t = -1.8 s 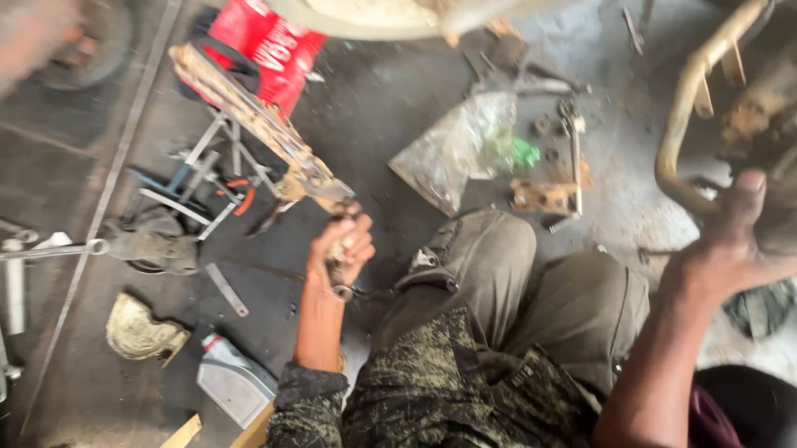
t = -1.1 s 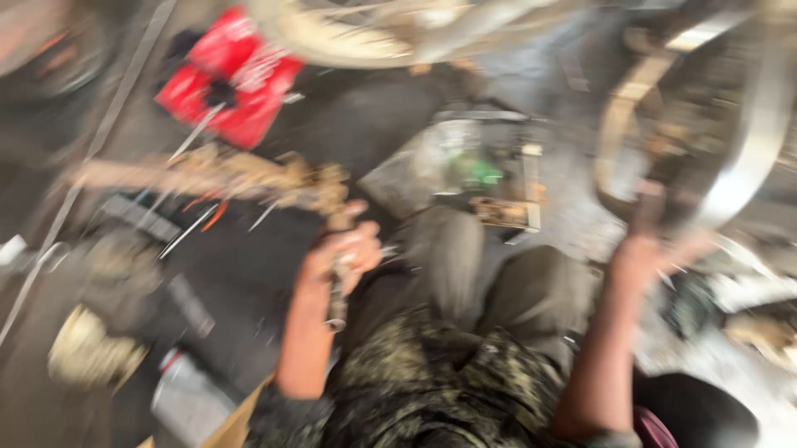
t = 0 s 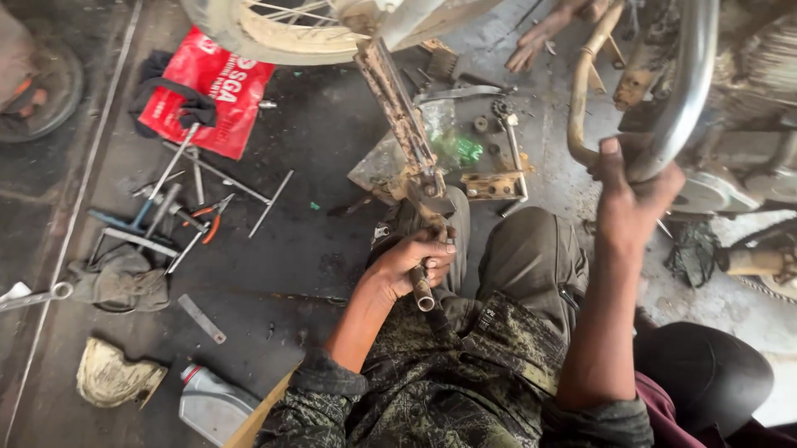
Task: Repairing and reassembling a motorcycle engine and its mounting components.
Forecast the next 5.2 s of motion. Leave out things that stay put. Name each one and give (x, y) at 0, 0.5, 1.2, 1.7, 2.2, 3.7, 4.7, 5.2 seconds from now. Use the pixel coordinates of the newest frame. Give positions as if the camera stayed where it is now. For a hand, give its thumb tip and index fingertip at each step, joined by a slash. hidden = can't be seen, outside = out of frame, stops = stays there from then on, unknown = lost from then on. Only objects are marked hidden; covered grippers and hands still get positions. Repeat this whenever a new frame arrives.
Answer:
rusty footrest bar with side stand: (421, 193) (430, 203) (385, 212) (438, 210) (424, 228) (541, 232) (651, 268) (687, 275)
left hand: (450, 248)/(454, 239) (458, 254)/(463, 245) (431, 274)/(430, 249) (453, 276)/(458, 262) (430, 261)/(430, 266) (518, 244)/(515, 243) (628, 272)/(630, 259) (670, 289)/(671, 277)
right hand: (609, 139)/(605, 152) (629, 138)/(620, 143) (701, 101)/(755, 73) (668, 109)/(697, 92) (662, 122)/(717, 115) (600, 347)/(593, 330) (659, 321)/(647, 312) (657, 295)/(643, 286)

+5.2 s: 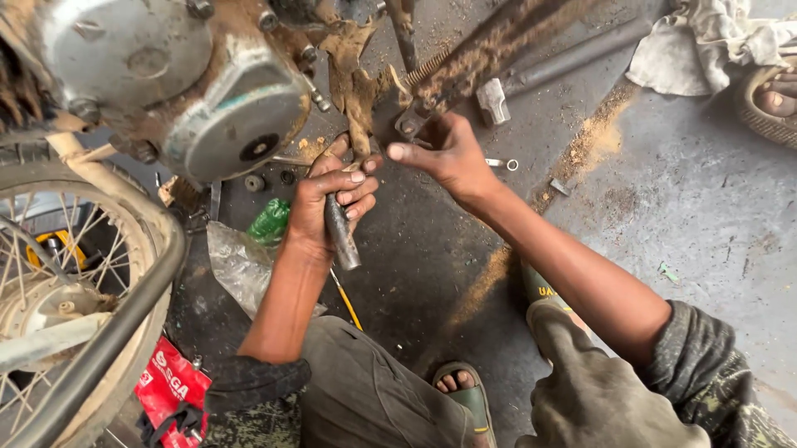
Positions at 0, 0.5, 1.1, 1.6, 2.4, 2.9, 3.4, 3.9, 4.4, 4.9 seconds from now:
rusty footrest bar with side stand: (367, 93) (362, 78) (358, 80) (363, 79) (371, 58) (365, 85) (355, 152) (323, 150) (310, 133) (337, 115)
left hand: (354, 177)/(361, 135) (352, 154)/(357, 112) (350, 151)/(355, 108) (360, 145)/(344, 122) (379, 99)/(368, 104) (376, 135)/(366, 128) (344, 176)/(346, 174) (261, 165)/(274, 158) (281, 165)/(255, 149) (170, 285)/(147, 266)
right hand: (393, 151)/(408, 124) (376, 109)/(377, 93) (433, 120)/(460, 79) (438, 120)/(447, 48) (446, 98)/(460, 10) (436, 107)/(448, 33) (431, 213)/(421, 160) (452, 233)/(456, 185) (516, 272)/(506, 218) (295, 248)/(278, 190)

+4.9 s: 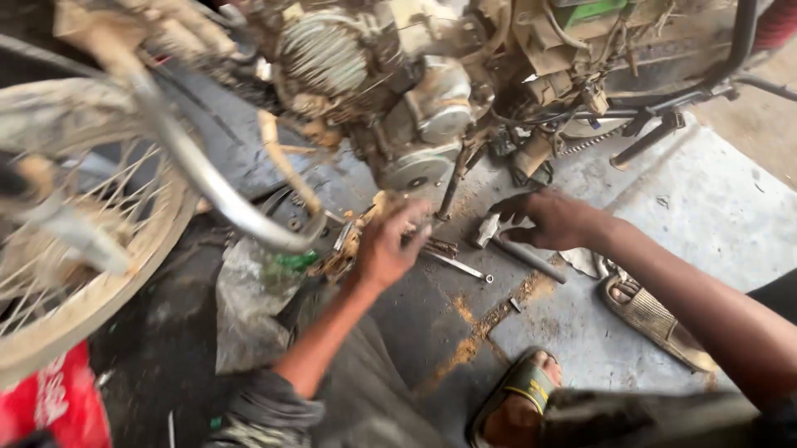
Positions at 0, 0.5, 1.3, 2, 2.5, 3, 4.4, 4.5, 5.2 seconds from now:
left hand: (424, 226)/(417, 212) (359, 102)/(316, 82) (281, 169)/(290, 192) (323, 191)/(316, 199) (396, 126)/(343, 109) (271, 68)/(278, 60) (276, 84)/(271, 65) (270, 86)/(276, 65) (319, 92)/(258, 58)
right hand: (502, 236)/(490, 213) (515, 218)/(502, 203) (543, 185)/(528, 183) (505, 129)/(491, 129) (483, 134)/(478, 134) (484, 140)/(474, 136) (480, 134)/(468, 128) (480, 134)/(466, 129) (482, 142)/(471, 138)

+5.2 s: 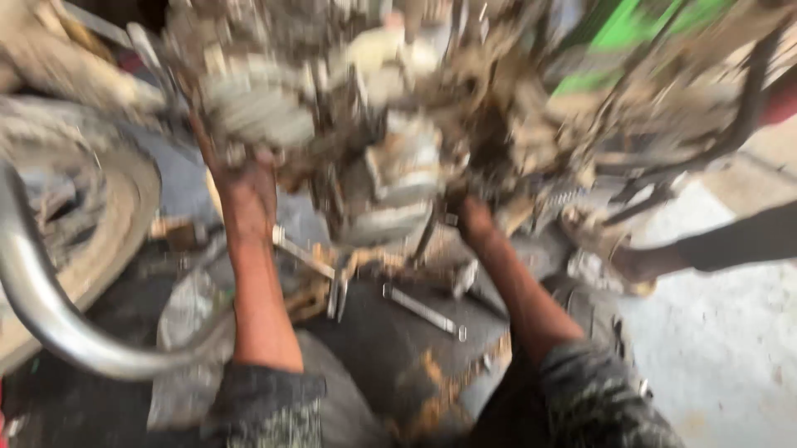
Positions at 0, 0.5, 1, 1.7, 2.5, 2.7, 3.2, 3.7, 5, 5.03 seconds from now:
left hand: (255, 159)/(191, 105) (278, 151)/(199, 99) (281, 152)/(203, 95) (281, 146)/(206, 90) (279, 146)/(204, 91) (280, 148)/(206, 92) (277, 148)/(201, 93) (273, 151)/(197, 104) (269, 147)/(200, 93) (269, 147)/(200, 93)

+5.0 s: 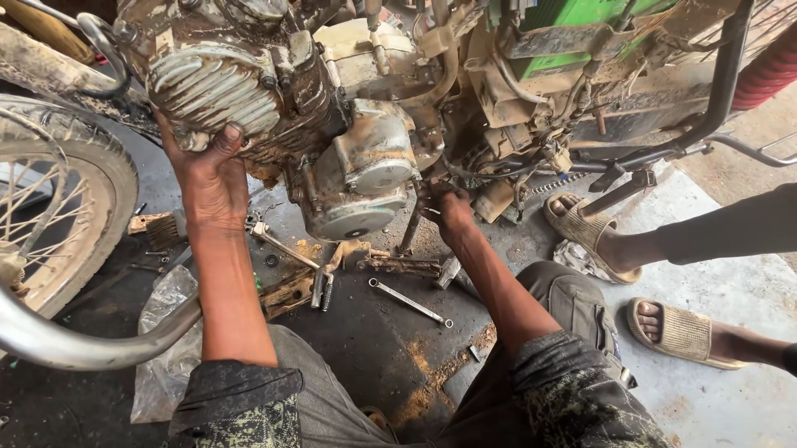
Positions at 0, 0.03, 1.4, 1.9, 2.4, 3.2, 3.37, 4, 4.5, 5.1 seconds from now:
motorcycle engine: (314, 127) (314, 127) (306, 126) (302, 115) (310, 117) (310, 118) (306, 119) (311, 123) (317, 101) (324, 99)
left hand: (241, 133)/(167, 77) (241, 133)/(167, 77) (252, 127)/(165, 66) (245, 132)/(159, 70) (239, 134)/(154, 66) (249, 125)/(185, 72) (250, 124)/(185, 73) (254, 121)/(182, 69) (250, 95)/(175, 41) (255, 87)/(186, 34)
right hand: (435, 179)/(426, 186) (435, 178)/(427, 186) (439, 179)/(432, 185) (438, 183)/(431, 176) (435, 177)/(429, 182) (434, 173)/(429, 180) (433, 173)/(427, 181) (438, 171)/(431, 171) (444, 155)/(442, 161) (447, 148)/(444, 163)

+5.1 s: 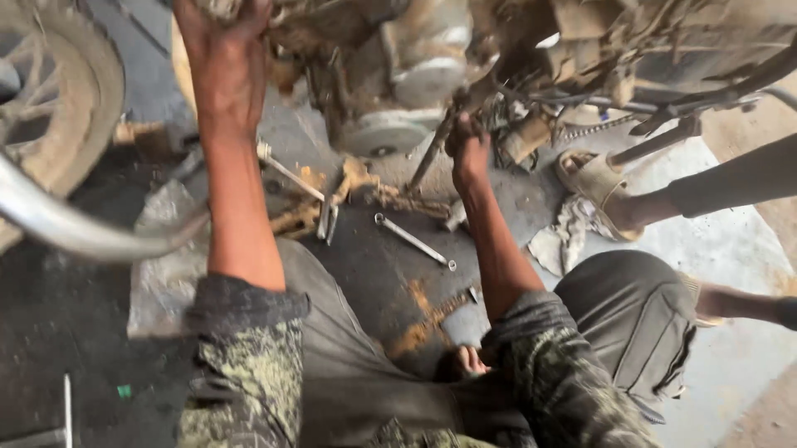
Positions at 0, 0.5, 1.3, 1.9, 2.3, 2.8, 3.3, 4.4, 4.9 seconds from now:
motorcycle engine: (355, 44) (351, 49) (352, 48) (355, 41) (360, 53) (356, 55) (363, 54) (353, 59) (359, 63)
long engine mounting bolt: hidden hidden (454, 143) (459, 138) (461, 146) (461, 145) (464, 147) (459, 155) (464, 157)
left hand: (275, 24)/outside (279, 20)/outside (276, 29)/outside (283, 40)/outside (289, 41)/outside (294, 47)/outside (289, 37)/outside (283, 46)/outside (282, 56)/outside
right hand: (467, 120)/(462, 136) (461, 134)/(452, 142) (458, 151)/(455, 160) (461, 159)/(462, 159) (461, 154)/(458, 167) (461, 159)/(457, 168) (465, 154)/(456, 168) (454, 150)/(451, 156) (452, 151)/(458, 152)

